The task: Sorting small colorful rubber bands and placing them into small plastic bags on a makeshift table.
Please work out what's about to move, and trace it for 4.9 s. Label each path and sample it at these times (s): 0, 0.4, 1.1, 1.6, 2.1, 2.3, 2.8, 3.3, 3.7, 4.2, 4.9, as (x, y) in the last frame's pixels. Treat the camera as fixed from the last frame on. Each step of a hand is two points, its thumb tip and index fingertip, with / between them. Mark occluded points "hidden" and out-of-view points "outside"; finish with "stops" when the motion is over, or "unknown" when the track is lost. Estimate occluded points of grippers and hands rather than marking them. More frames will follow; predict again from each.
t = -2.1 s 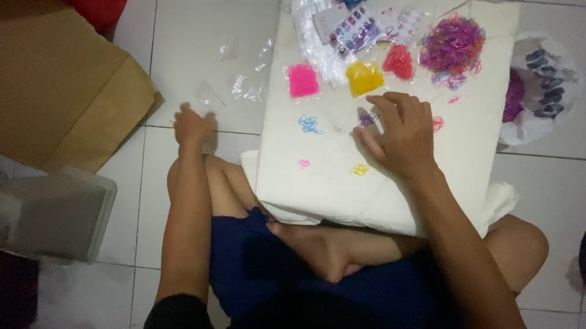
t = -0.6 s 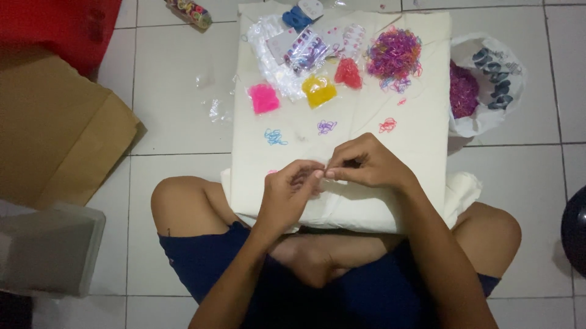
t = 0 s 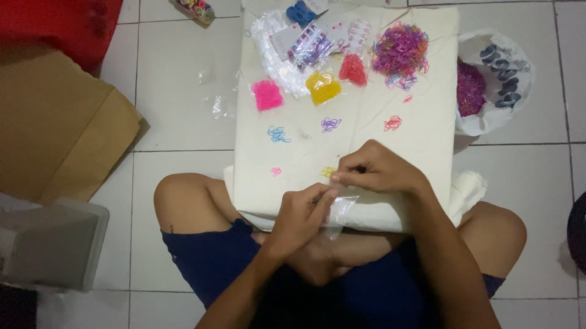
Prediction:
small clear plastic bag: (339, 210) (342, 210) (350, 196) (346, 184) (342, 174) (343, 181) (344, 166) (336, 175) (314, 165) (300, 175) (313, 176)
bunch of yellow rubber bands: (328, 172) (328, 172) (328, 172) (328, 172) (328, 172) (328, 172) (328, 172) (328, 172) (328, 172) (318, 172) (314, 175)
left hand: (333, 193)/(336, 203) (327, 199)/(327, 209) (336, 198)/(339, 205) (325, 199)/(332, 189) (222, 88)/(202, 71) (235, 84)/(214, 65) (241, 134)/(227, 118) (315, 175)/(293, 134) (296, 162)/(286, 141) (295, 170)/(265, 139) (310, 186)/(298, 154)
right hand: (336, 180)/(349, 187) (351, 192)/(357, 198) (375, 203)/(373, 189) (360, 169)/(361, 144) (366, 162)/(367, 152) (364, 166)/(366, 157) (370, 148)/(367, 142) (366, 160)/(364, 155) (353, 164)/(357, 149) (319, 171)/(321, 171) (333, 157)/(330, 161)

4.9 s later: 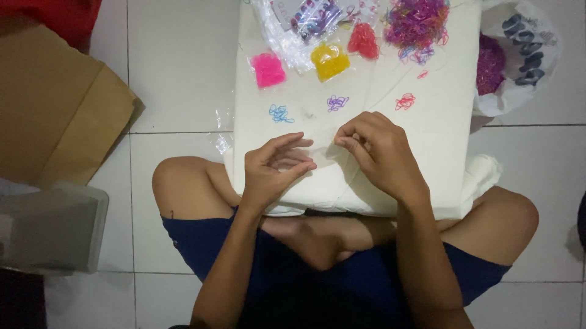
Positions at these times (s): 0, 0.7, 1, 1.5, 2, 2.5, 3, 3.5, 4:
small clear plastic bag: (319, 156) (315, 156) (322, 153) (318, 158) (321, 157) (323, 153) (334, 158) (349, 143) (349, 143)
bunch of yellow rubber bands: (320, 155) (315, 159) (316, 158) (304, 162) (310, 163) (316, 165) (322, 166) (337, 157) (337, 157)
left hand: (316, 167)/(303, 134) (318, 167)/(305, 137) (318, 167)/(307, 138) (318, 171)/(312, 142) (318, 169)/(314, 143) (317, 165)/(314, 145) (315, 161)/(309, 143) (267, 141)/(268, 131) (319, 163)/(314, 145)
right hand: (342, 137)/(338, 140) (327, 162)/(322, 153) (329, 153)/(335, 149) (309, 172)/(313, 164) (302, 176)/(303, 165) (333, 149)/(331, 152) (355, 139)/(352, 147) (432, 90)/(438, 75) (427, 83)/(425, 78)

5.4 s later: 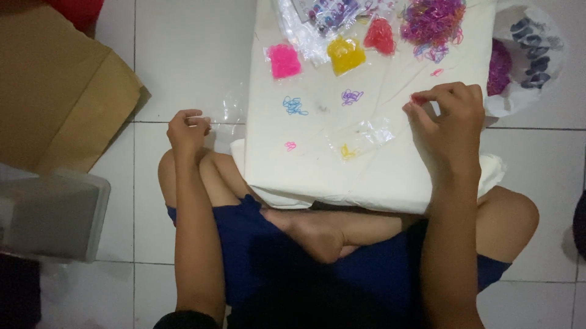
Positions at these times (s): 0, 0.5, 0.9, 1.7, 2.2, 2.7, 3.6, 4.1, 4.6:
small clear plastic bag: (220, 128) (192, 121) (327, 147) (347, 166) (340, 173) (343, 159) (377, 152) (377, 154) (374, 156)
bunch of red rubber bands: (417, 101) (418, 101) (426, 107) (426, 107) (426, 107) (426, 107) (414, 141) (395, 150) (377, 158)
left hand: (206, 123)/(200, 116) (178, 109)/(172, 104) (302, 147)/(289, 144) (328, 159)/(326, 159) (313, 155)/(318, 161) (335, 167)/(326, 149) (366, 162)/(354, 138) (370, 166)/(361, 142) (364, 167)/(352, 141)
right hand: (407, 111)/(415, 100) (411, 109)/(425, 88) (341, 142)/(345, 139) (369, 148)/(362, 145) (365, 149)/(354, 159) (401, 125)/(403, 120) (412, 134)/(409, 140) (397, 149)/(398, 148) (444, 120)/(441, 112)

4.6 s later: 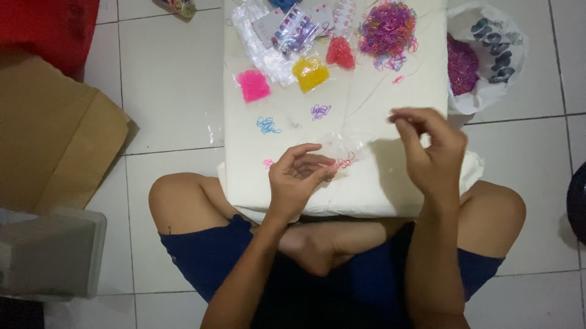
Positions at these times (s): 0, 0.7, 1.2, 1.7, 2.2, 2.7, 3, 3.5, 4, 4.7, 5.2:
small clear plastic bag: (342, 160) (341, 159) (339, 158) (339, 156) (346, 162) (338, 169) (344, 163) (344, 157) (342, 159) (370, 144) (370, 144)
bunch of red rubber bands: (344, 162) (342, 162) (342, 161) (339, 165) (348, 164) (347, 174) (345, 165) (349, 158) (344, 169) (378, 160) (378, 160)
left hand: (335, 171)/(321, 148) (333, 170)/(319, 147) (332, 171)/(318, 148) (339, 183)/(316, 144) (331, 181)/(320, 153) (314, 187)/(321, 157) (327, 180)/(322, 158) (330, 173)/(320, 154) (330, 174)/(321, 151) (241, 154)/(235, 142) (209, 146)/(190, 134)
right hand: (399, 119)/(394, 112) (395, 84)/(408, 71) (383, 109)/(379, 111) (358, 148)/(360, 155) (373, 144)/(373, 155) (363, 143)/(367, 157) (367, 143)/(369, 152) (356, 150)/(358, 143) (357, 153)/(371, 130) (395, 138)/(403, 112) (402, 121)/(405, 105)

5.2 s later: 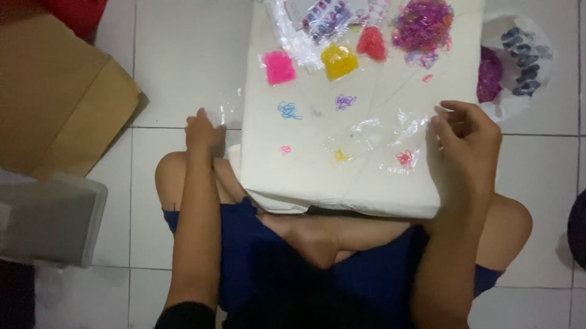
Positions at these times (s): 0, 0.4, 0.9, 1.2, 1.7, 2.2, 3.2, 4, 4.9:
small clear plastic bag: (230, 108) (231, 106) (190, 96) (227, 147) (358, 185) (300, 168) (304, 168) (331, 198) (369, 140)
bunch of pink rubber bands: (286, 150) (286, 150) (286, 150) (286, 150) (286, 150) (286, 150) hidden (330, 213) (345, 152)
left hand: (222, 127)/(203, 113) (238, 118)/(229, 116) (198, 102)/(189, 102) (235, 141)/(220, 134) (346, 206)/(339, 182) (298, 192)/(280, 171) (300, 181)/(287, 157) (319, 220)/(310, 167) (222, 117)/(218, 110)
right hand: (435, 123)/(440, 107) (438, 120)/(442, 105) (437, 118)/(445, 105) (429, 125)/(444, 107) (366, 168)/(370, 166) (323, 147)/(319, 131) (323, 149)/(321, 152) (353, 200)/(352, 200) (405, 142)/(402, 130)

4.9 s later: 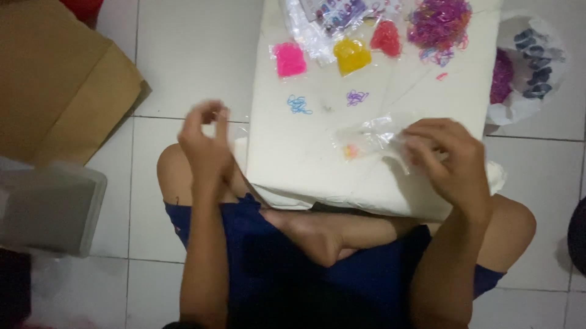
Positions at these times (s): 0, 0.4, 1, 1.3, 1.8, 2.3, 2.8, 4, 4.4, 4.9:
small clear plastic bag: (240, 126) (240, 126) (242, 130) (207, 101) (318, 167) (351, 158) (340, 158) (319, 157) (314, 148) (304, 147)
bunch of purple rubber bands: (356, 98) (356, 98) (356, 98) (356, 98) (356, 98) (356, 98) (356, 98) (356, 98) (356, 98) (349, 108)
left hand: (224, 113)/(219, 105) (244, 136)/(226, 134) (240, 128)/(244, 131) (202, 101)/(204, 101) (311, 157)/(307, 153) (330, 167)/(324, 150) (326, 165)/(321, 152) (329, 166)/(327, 135) (326, 161)/(316, 129) (326, 159)/(313, 126)
right hand: (412, 142)/(409, 131) (470, 107)/(471, 111) (458, 110)/(461, 112) (458, 111)/(460, 111) (376, 167)/(385, 146) (351, 158)/(359, 146) (351, 155)/(351, 156) (351, 163)/(343, 147) (348, 116)/(342, 101) (352, 112)/(352, 103)

